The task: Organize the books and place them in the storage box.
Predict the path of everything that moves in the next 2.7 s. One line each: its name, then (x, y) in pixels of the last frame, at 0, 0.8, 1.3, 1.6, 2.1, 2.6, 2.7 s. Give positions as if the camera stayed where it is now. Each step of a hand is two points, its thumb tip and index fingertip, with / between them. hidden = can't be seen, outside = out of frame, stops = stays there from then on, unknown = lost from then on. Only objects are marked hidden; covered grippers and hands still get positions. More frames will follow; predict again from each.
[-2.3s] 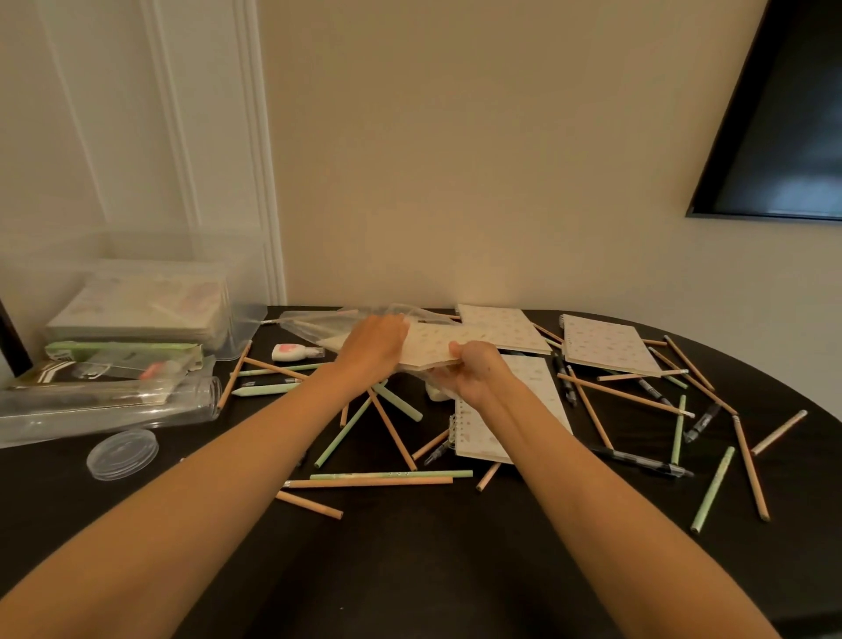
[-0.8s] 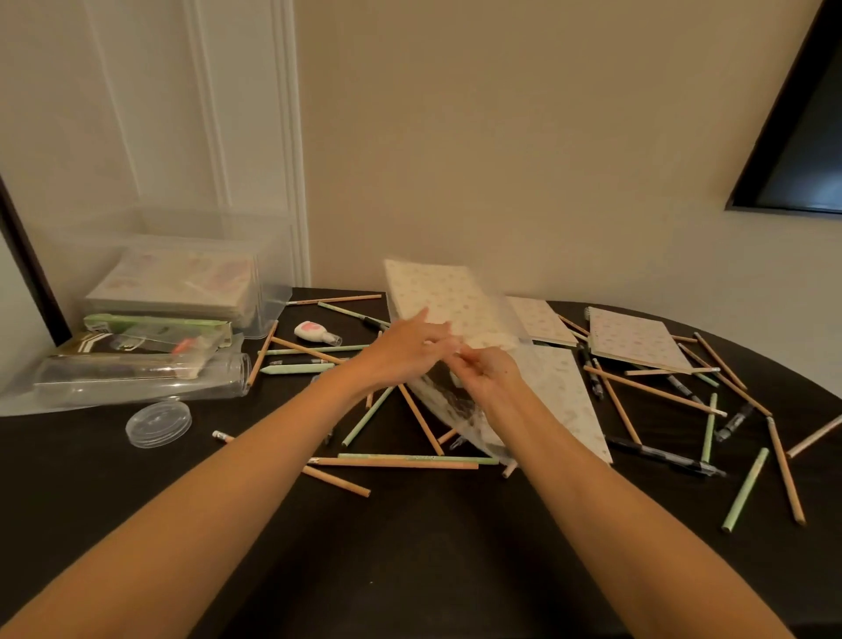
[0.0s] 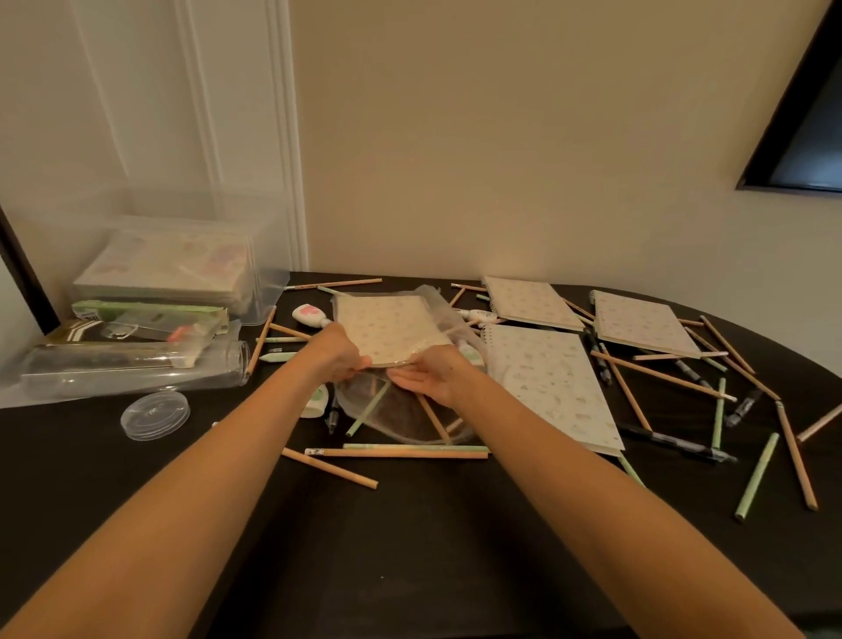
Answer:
clear plastic bag: (401, 362) (436, 362) (436, 362) (436, 362) (436, 362) (436, 362) (427, 381)
pale yellow patterned notebook: (389, 328) (422, 332) stops
white patterned spiral notebook: (550, 385) (551, 385) (589, 319) (566, 294) (487, 292) (525, 304) (518, 327)
left hand: (369, 356)/(345, 340) (498, 352)/(493, 345) (508, 284)/(515, 324) (487, 254)/(522, 279) (409, 301)/(412, 284) (398, 328)/(392, 293) (397, 389)/(393, 331)
right hand: (415, 357)/(402, 351) (572, 375)/(600, 369) (625, 323)/(621, 324) (582, 316)/(588, 310) (601, 298)/(577, 292) (579, 326)/(574, 319) (571, 337)/(560, 330)

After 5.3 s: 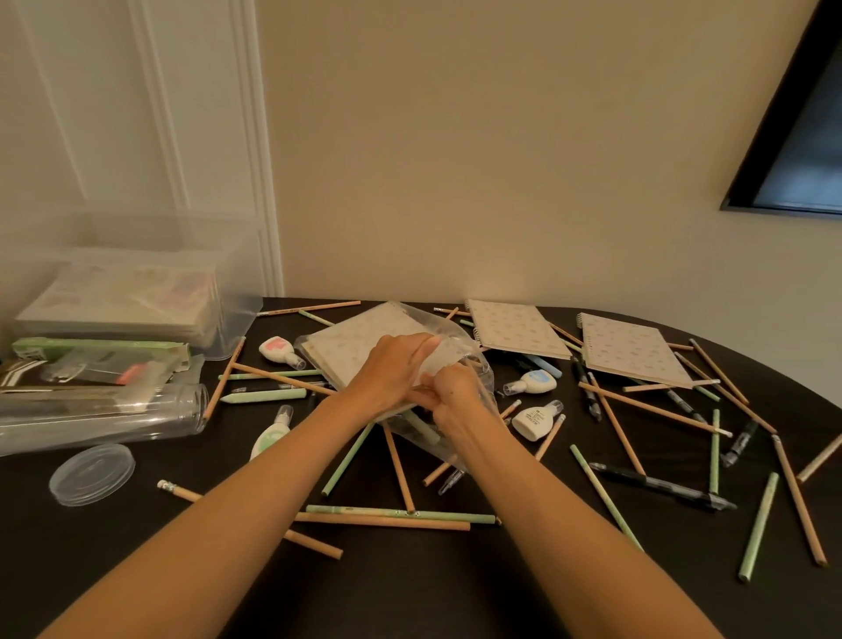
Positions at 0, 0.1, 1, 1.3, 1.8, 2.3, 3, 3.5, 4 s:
clear plastic bag: (401, 362) (403, 364) (400, 380) (408, 391) (411, 400) stops
white patterned spiral notebook: (375, 349) (373, 348) (363, 358) stops
cream patterned spiral notebook: (517, 328) (517, 328) (517, 328) (517, 328) (517, 328) (527, 318) (544, 300) (500, 345) (528, 370)
left hand: (432, 338)/(442, 341) (429, 339)/(441, 337) (438, 358)/(449, 370) (446, 381)/(444, 372) (470, 327)/(477, 333) (500, 327)/(481, 324) (464, 312)/(461, 286) (450, 357)/(439, 336) (416, 329)/(434, 329)
right hand: (432, 377)/(430, 365) (428, 378)/(425, 369) (423, 386)/(425, 383) (496, 387)/(503, 380) (565, 348)/(559, 358) (560, 341)/(564, 343) (565, 318)/(556, 299) (528, 366)/(544, 339) (587, 378)/(594, 346)

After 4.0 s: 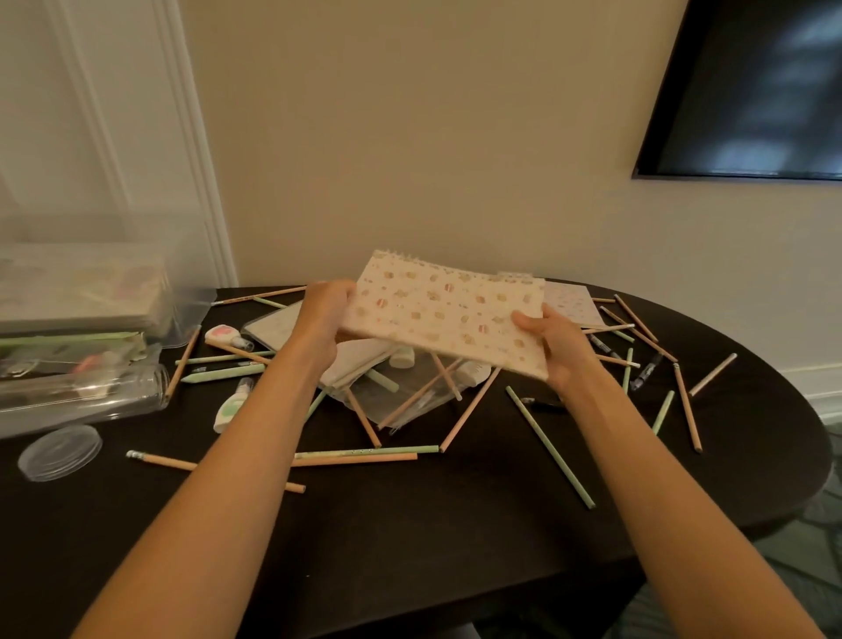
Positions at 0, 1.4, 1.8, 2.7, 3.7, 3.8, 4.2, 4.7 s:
clear plastic bag: (368, 369) (355, 331) (363, 339) (358, 334) (356, 355) stops
cream patterned spiral notebook: (450, 312) (448, 352) (382, 351) (325, 324) (324, 341) stops
pink patterned spiral notebook: (571, 304) (571, 304) (571, 304) (571, 304) (571, 304) (571, 304) (559, 302) (552, 268)
left hand: (357, 292)/(372, 290) (371, 356)/(372, 313) (377, 342)/(379, 329) (394, 304)/(397, 322) (513, 294)/(506, 298) (516, 295)/(510, 299) (530, 308)/(511, 310) (502, 280)/(497, 284)
right hand: (507, 320)/(514, 295) (495, 357)/(509, 335) (417, 373)/(411, 363) (367, 342)/(363, 334) (581, 310)/(576, 316) (596, 308)/(594, 317) (586, 309)/(597, 318) (584, 281)/(581, 280)

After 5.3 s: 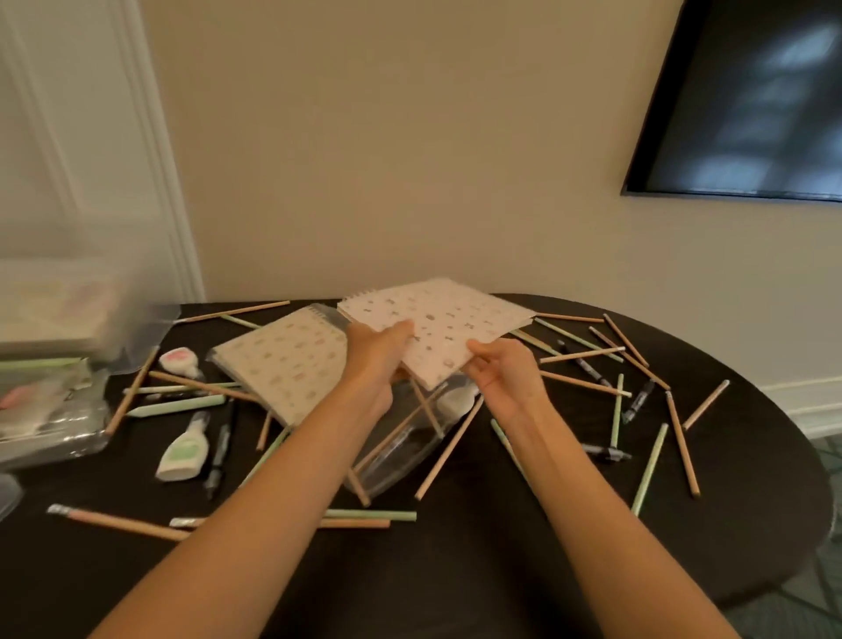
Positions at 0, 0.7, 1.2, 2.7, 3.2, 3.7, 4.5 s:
clear plastic bag: (329, 389) (329, 389) (331, 364) (345, 362) (360, 374) (375, 387) (372, 398)
pink patterned spiral notebook: (438, 324) (460, 356) (471, 422) (337, 358) (319, 343) (323, 350) (330, 375)
left hand: (406, 324)/(392, 317) (337, 340)/(355, 326) (334, 376)/(335, 373) (382, 326)/(383, 334) unknown
right hand: (463, 348)/(460, 326) (530, 370)/(528, 347) (532, 406)/(523, 387) (389, 380)/(391, 347) (374, 352)/(371, 339) (360, 378)/(352, 375) (487, 383)/(413, 359)

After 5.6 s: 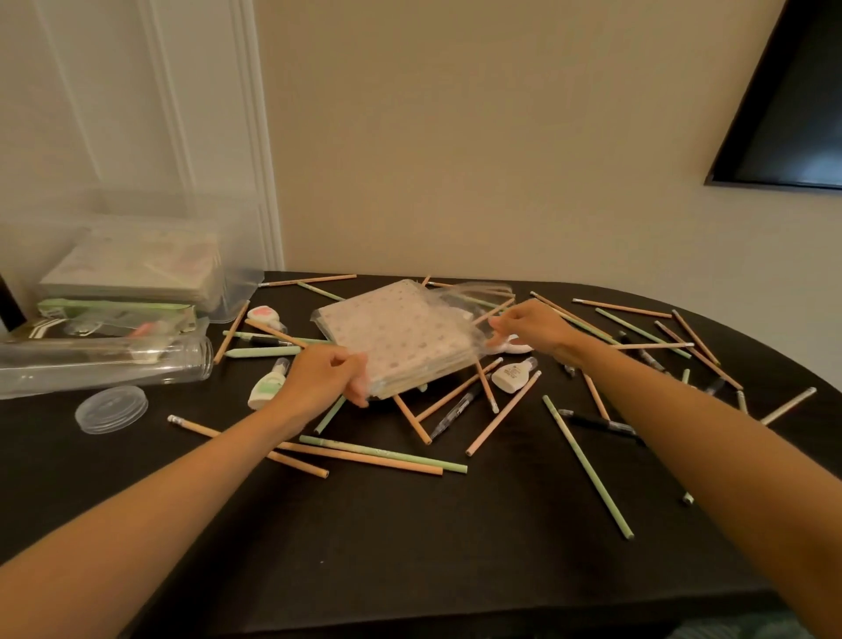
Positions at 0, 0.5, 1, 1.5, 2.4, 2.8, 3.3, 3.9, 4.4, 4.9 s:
clear plastic bag: (410, 335) (395, 335) (401, 317) (416, 301) (292, 113) (170, 144) (145, 222) (143, 226) (142, 224) (134, 225)
pink patterned spiral notebook: (399, 332) (392, 330) (400, 311) (414, 295) (284, 109) (166, 141) (143, 221) (141, 225) (139, 223) (130, 223)
left hand: (361, 355)/(367, 378) (353, 362)/(345, 358) (361, 326)/(371, 336) (382, 306)/(399, 308) (276, 115)/(298, 105) (154, 199)/(183, 129) (107, 255)/(183, 212) (162, 252)/(191, 235) (165, 244)/(184, 234) (189, 172)/(192, 184)
right hand: (489, 317)/(484, 334) (473, 327)/(477, 327) (479, 310)/(477, 307) (500, 278)/(482, 290) (342, 123)/(351, 140) (220, 141)/(219, 138) (197, 214)/(189, 220) (201, 216)/(217, 210) (210, 213)/(225, 218) (250, 175)/(257, 177)

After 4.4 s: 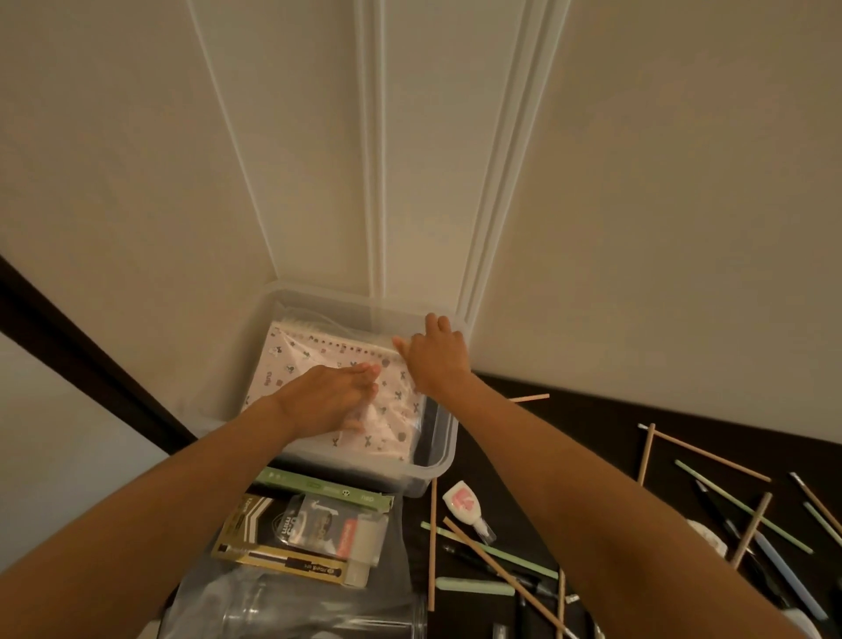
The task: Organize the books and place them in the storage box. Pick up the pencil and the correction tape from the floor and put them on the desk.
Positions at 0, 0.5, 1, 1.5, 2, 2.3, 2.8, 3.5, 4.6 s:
left hand: (365, 418)/(378, 382) (406, 351)/(401, 347) (731, 469)/(754, 502) outside outside outside outside outside outside
right hand: (406, 349)/(416, 339) (478, 348)/(477, 327) (823, 514)/(797, 479) outside outside outside outside outside outside

